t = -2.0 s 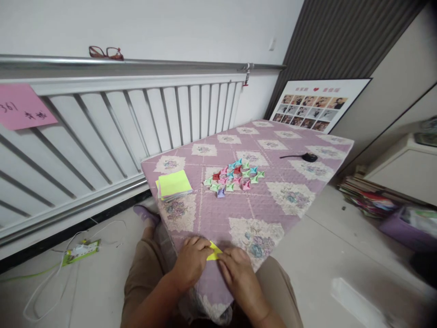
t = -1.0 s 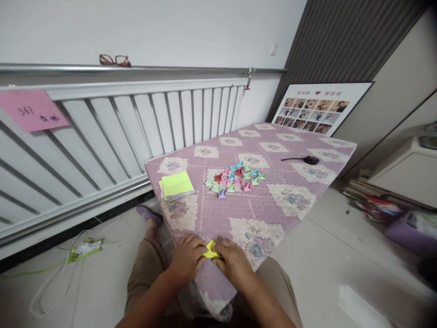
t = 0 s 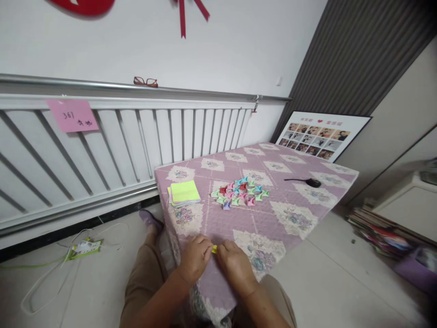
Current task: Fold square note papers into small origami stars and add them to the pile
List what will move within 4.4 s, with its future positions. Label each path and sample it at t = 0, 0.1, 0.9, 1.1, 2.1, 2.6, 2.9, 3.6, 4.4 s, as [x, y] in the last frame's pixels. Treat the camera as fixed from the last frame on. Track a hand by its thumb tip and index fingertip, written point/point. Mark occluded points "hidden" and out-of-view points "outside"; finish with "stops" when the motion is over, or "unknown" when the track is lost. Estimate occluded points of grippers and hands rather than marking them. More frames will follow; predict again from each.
folded yellow origami paper: [214, 249] [212, 244] [216, 243] [217, 244] [220, 245] [217, 246] [218, 246] [217, 250] [212, 259]
left hand: [209, 248]/[214, 246] [208, 246]/[211, 238] [210, 250]/[210, 241] [211, 253]/[211, 248] unknown

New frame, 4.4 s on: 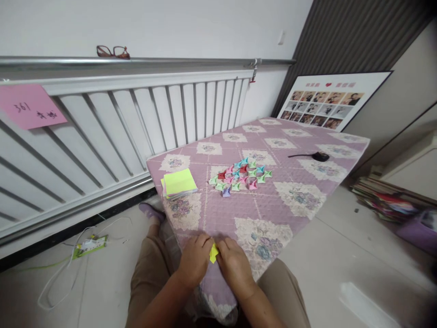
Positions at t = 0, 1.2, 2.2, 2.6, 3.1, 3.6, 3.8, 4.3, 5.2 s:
left hand: [206, 248]/[214, 244] [216, 290]/[216, 260] [211, 284]/[213, 260] [205, 269]/[207, 251] [203, 257]/[207, 256] [201, 251]/[202, 254] [200, 250]/[201, 253] [201, 254]/[202, 256] [207, 255]/[213, 252]
right hand: [222, 250]/[217, 252] [216, 246]/[215, 247] [213, 246]/[212, 250] [216, 264]/[210, 252] [214, 260]/[210, 254] [217, 251]/[218, 252] [217, 249]/[218, 252] [217, 253]/[213, 248] [217, 254]/[216, 253]

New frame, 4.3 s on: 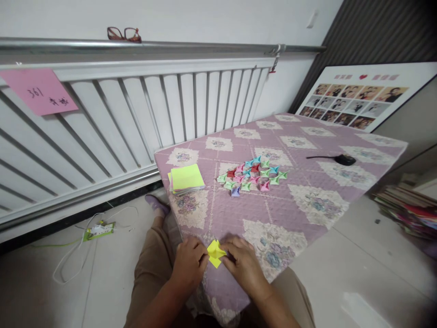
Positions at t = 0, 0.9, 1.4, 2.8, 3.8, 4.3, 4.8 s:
left hand: [205, 254]/[207, 256] [212, 256]/[218, 254] [212, 252]/[214, 256] [209, 246]/[210, 243] [209, 254]/[215, 254] [209, 256]/[212, 255] [209, 258]/[208, 256]
right hand: [222, 256]/[219, 250] [222, 256]/[222, 256] [220, 249]/[222, 254] [219, 245]/[223, 251] [217, 264]/[214, 251] [219, 270]/[214, 250] [218, 272]/[213, 250]

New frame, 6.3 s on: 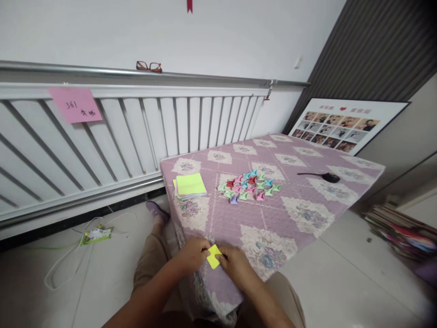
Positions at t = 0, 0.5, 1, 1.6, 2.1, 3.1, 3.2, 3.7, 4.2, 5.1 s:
left hand: [206, 252]/[210, 255] [207, 251]/[210, 254] [206, 256]/[205, 259] [206, 256]/[208, 256] [207, 257]/[206, 260] [207, 267]/[211, 256] [207, 271]/[211, 258] [206, 275]/[210, 260] [208, 278]/[213, 264] [201, 272]/[209, 258]
right hand: [219, 256]/[217, 261] [221, 253]/[219, 255] [220, 255]/[222, 260] [220, 255]/[219, 258] [219, 260]/[215, 257] [218, 276]/[211, 262] [219, 277]/[211, 262] [229, 275]/[213, 260] [225, 286]/[216, 264] [218, 267]/[211, 255]

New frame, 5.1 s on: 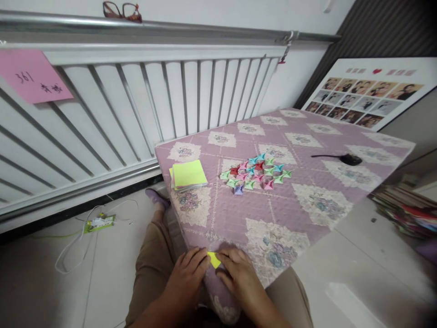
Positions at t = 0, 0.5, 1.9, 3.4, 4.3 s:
left hand: [202, 273]/[211, 258] [209, 263]/[208, 256] [207, 248]/[210, 251] [215, 252]/[214, 252] [216, 265]/[216, 246]
right hand: [221, 268]/[214, 256] [223, 269]/[215, 258] [221, 261]/[221, 258] [222, 268]/[223, 265] [216, 268]/[217, 268]

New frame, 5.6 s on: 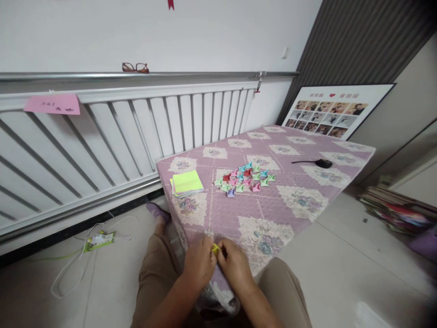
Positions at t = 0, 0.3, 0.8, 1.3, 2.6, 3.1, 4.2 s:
folded yellow origami paper: [215, 249] [215, 253] [214, 256] [211, 257] [208, 259] [206, 258] [211, 258]
left hand: [208, 253]/[212, 249] [208, 253]/[214, 251] [208, 256]/[215, 254] [205, 258]/[210, 257] [199, 258]/[205, 257] [198, 259]/[203, 253] [207, 262]/[210, 240]
right hand: [219, 249]/[218, 252] [221, 250]/[219, 253] [216, 253]/[219, 258] [213, 257]/[216, 261] [213, 263]/[208, 260] [211, 265]/[208, 262] [211, 249]/[210, 254]

